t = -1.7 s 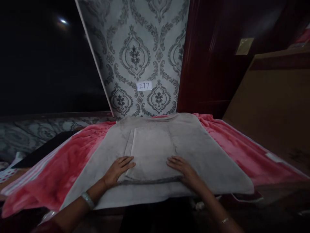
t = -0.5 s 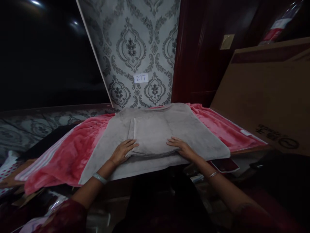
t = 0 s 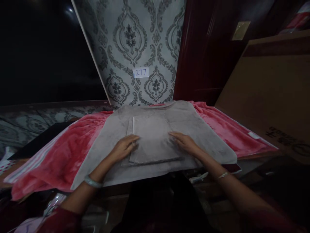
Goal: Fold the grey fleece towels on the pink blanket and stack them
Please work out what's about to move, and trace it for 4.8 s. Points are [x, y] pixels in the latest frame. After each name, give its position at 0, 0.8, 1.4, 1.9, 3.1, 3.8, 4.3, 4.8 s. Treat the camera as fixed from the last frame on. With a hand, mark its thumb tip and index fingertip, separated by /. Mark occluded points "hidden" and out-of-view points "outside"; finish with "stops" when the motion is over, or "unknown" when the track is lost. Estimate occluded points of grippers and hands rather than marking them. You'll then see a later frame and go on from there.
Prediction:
left hand: [134, 147]/[139, 141] [144, 136]/[146, 129] [142, 121]/[137, 117] [148, 136]/[146, 128] [136, 129]/[139, 125] [145, 122]/[147, 118] [146, 121]/[146, 117] [144, 145]/[147, 136]
right hand: [174, 142]/[166, 136] [146, 150]/[141, 141] [146, 149]/[141, 139] [148, 125]/[146, 121] [143, 138]/[139, 133] [140, 144]/[135, 136] [143, 160]/[132, 159] [153, 141]/[149, 134]

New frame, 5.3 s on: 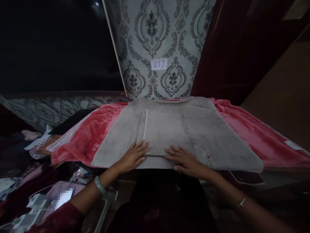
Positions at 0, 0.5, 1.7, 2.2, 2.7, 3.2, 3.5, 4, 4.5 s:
left hand: [146, 158]/[151, 149] [159, 140]/[161, 130] [160, 112]/[162, 111] [163, 116]/[163, 112] [162, 137]/[164, 126] [159, 150]/[162, 139] [156, 151]/[159, 139] [145, 141]/[145, 131] [153, 125]/[153, 117]
right hand: [172, 167]/[164, 155] [171, 131]/[169, 122] [164, 119]/[162, 114] [166, 128]/[160, 124] [163, 118]/[160, 114] [148, 117]/[146, 113] [147, 116]/[146, 113] [141, 154]/[135, 143] [159, 131]/[156, 123]

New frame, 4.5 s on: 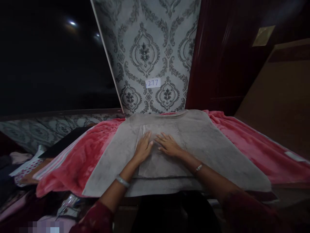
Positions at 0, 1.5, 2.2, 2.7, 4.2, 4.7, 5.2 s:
folded grey fleece towel: [163, 149] [163, 149] [163, 149] [163, 149] [173, 170] hidden hidden
left hand: [151, 143]/[151, 134] [164, 130]/[165, 126] [134, 159]/[143, 153] [139, 173]/[147, 159] unknown
right hand: [158, 150]/[154, 140] [172, 196]/[161, 173] [196, 165]/[187, 152] [198, 171]/[181, 156] [221, 200]/[203, 179] unknown

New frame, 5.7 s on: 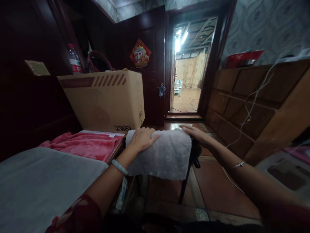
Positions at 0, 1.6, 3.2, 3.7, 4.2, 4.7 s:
left hand: [159, 134]/[155, 135] [144, 148]/[144, 133] unknown
right hand: [180, 128]/[178, 128] [174, 150]/[171, 133] [109, 197]/[96, 183] outside outside outside

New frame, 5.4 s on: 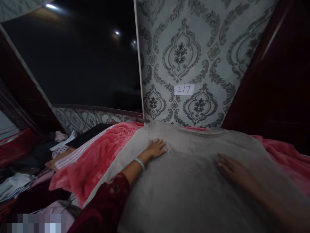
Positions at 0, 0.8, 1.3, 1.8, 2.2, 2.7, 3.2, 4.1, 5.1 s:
grey fleece towel with small red motif: [186, 176] [184, 165] [183, 160] [184, 162] [184, 168] stops
right hand: [218, 163]/[216, 156] [207, 162]/[206, 153] [207, 161]/[206, 153] [207, 161]/[207, 152] [206, 162]/[206, 153] [207, 157]/[207, 151] [206, 156]/[205, 150] [217, 148]/[217, 142] [249, 152]/[242, 146]

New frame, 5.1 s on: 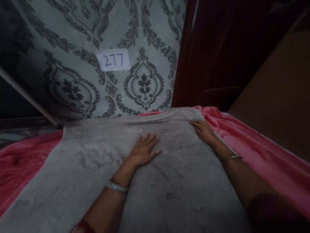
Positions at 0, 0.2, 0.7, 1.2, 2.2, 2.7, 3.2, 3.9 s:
grey fleece towel with small red motif: [140, 172] [140, 172] [140, 172] [140, 172] [148, 182] [146, 188] [144, 195] [144, 195]
left hand: [156, 148]/[155, 137] [139, 140]/[134, 132] [126, 141]/[122, 134] [52, 187]/[48, 175] outside unknown

